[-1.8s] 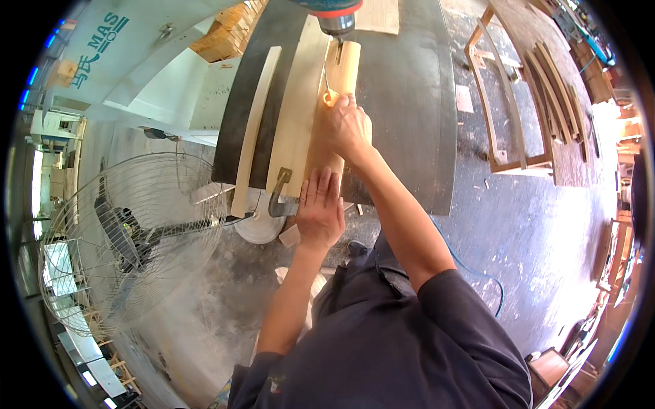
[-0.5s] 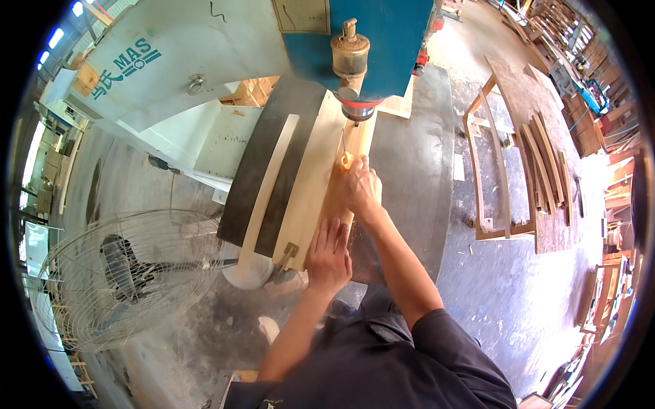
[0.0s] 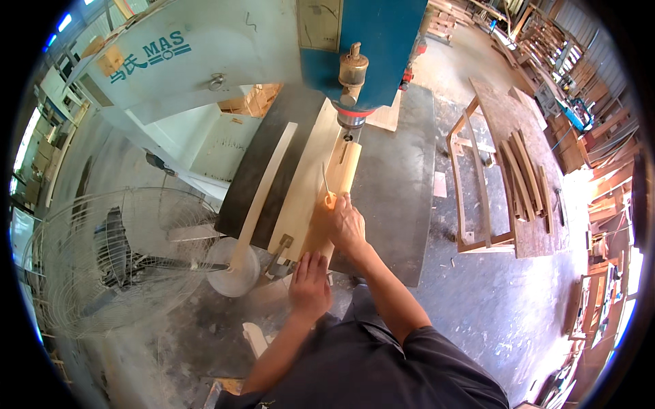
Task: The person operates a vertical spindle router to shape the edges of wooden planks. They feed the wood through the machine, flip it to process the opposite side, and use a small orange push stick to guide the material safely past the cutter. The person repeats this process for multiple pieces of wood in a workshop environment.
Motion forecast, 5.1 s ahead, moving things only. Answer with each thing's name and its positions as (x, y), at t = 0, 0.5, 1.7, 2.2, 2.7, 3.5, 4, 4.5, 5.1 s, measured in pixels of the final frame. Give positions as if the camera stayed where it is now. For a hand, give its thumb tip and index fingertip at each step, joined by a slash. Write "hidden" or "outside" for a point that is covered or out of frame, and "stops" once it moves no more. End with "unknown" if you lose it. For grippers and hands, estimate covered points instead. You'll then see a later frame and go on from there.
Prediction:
wide slotted wooden plank: (330, 213) (326, 207) (330, 218) (330, 218) (329, 220) (343, 231) (343, 230) (352, 221) (331, 215)
orange air blow gun: (331, 201) (451, 258) (539, 221) (534, 233) stops
thin wooden strip: (261, 192) (261, 192) (260, 187) (263, 178) (278, 196) (312, 211) (323, 191) (339, 196) (325, 186)
left hand: (325, 281)/(325, 258) (319, 277)/(322, 253) (260, 232)/(246, 220) (256, 204)/(251, 203) (273, 246)/(267, 228) (307, 253)/(302, 250) (312, 223)/(312, 214) (340, 232)/(335, 217) (327, 290)/(323, 259)
right hand: (333, 219)/(341, 203) (441, 265)/(453, 252) (531, 226)/(533, 232) (350, 244)/(348, 220) (325, 277)/(321, 234) (333, 305)/(319, 289) (334, 249)/(346, 223) (344, 235)/(356, 213) (333, 213)/(349, 191)

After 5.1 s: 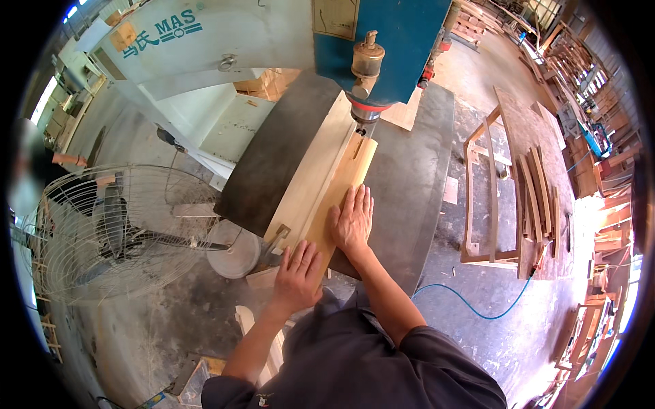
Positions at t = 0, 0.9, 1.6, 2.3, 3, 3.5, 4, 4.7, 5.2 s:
wide slotted wooden plank: (334, 210) (339, 198) (342, 194) (343, 189) (346, 185) (346, 181) stops
left hand: (319, 285)/(319, 253) (325, 277)/(322, 246) (328, 268)/(325, 240) (330, 262)/(328, 233) (334, 255)/(331, 227) (337, 253)/(333, 223) (338, 251)/(334, 220) unknown
right hand: (336, 207)/(355, 187) (340, 201)/(358, 181) (343, 197)/(361, 177) (346, 191)/(363, 171) (349, 185)/(365, 166) (351, 181)/(367, 163) (352, 179)/(368, 161) (352, 176)/(368, 158) (349, 180)/(366, 162)

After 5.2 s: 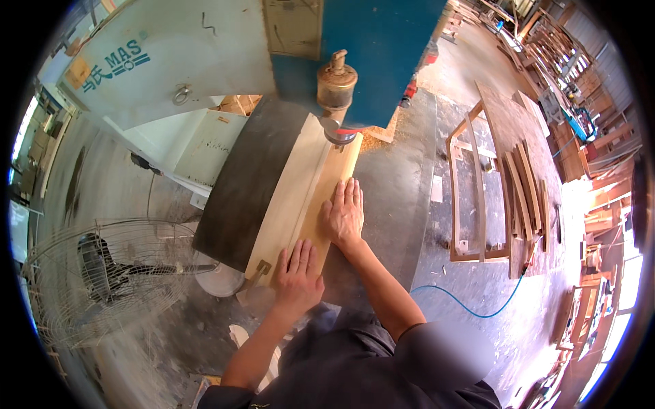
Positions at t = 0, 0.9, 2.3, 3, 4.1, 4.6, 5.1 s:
wide slotted wooden plank: (327, 202) (322, 227) (332, 225) (333, 221) (311, 232) stops
left hand: (320, 279)/(313, 248) (323, 255)/(316, 225) (338, 242)/(327, 214) unknown
right hand: (328, 202)/(345, 181) (323, 229)/(335, 207) (343, 208)/(348, 192) (342, 210)/(349, 193) (450, 249)/(456, 240) (525, 253)/(534, 248) (531, 265)/(533, 267)

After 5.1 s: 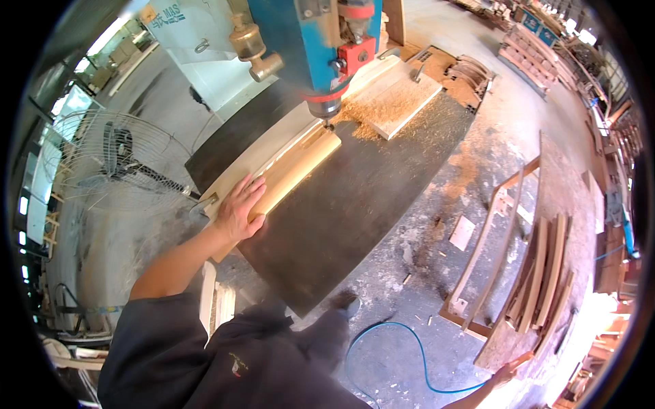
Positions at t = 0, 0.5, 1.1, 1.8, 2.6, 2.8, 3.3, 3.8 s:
wide slotted wooden plank: (274, 190) (282, 194) (282, 196) (280, 197) (294, 183) (296, 178) (301, 176) (303, 174)
orange air blow gun: (520, 360) (239, 258) (219, 201) (240, 225) (240, 213) (248, 211) (263, 196) (253, 179)
left hand: (263, 215)/(266, 186) (280, 214)/(280, 182) (279, 215)/(280, 183) (280, 216)/(281, 183) (297, 198)/(299, 167) (299, 193)/(301, 162) stops
right hand: (512, 362)/(513, 366) (316, 285)/(321, 255) (297, 226)/(313, 226) (296, 255)/(311, 253) (286, 239)/(301, 238) (294, 237)/(304, 238) (317, 218)/(311, 220) (314, 208)/(309, 201)

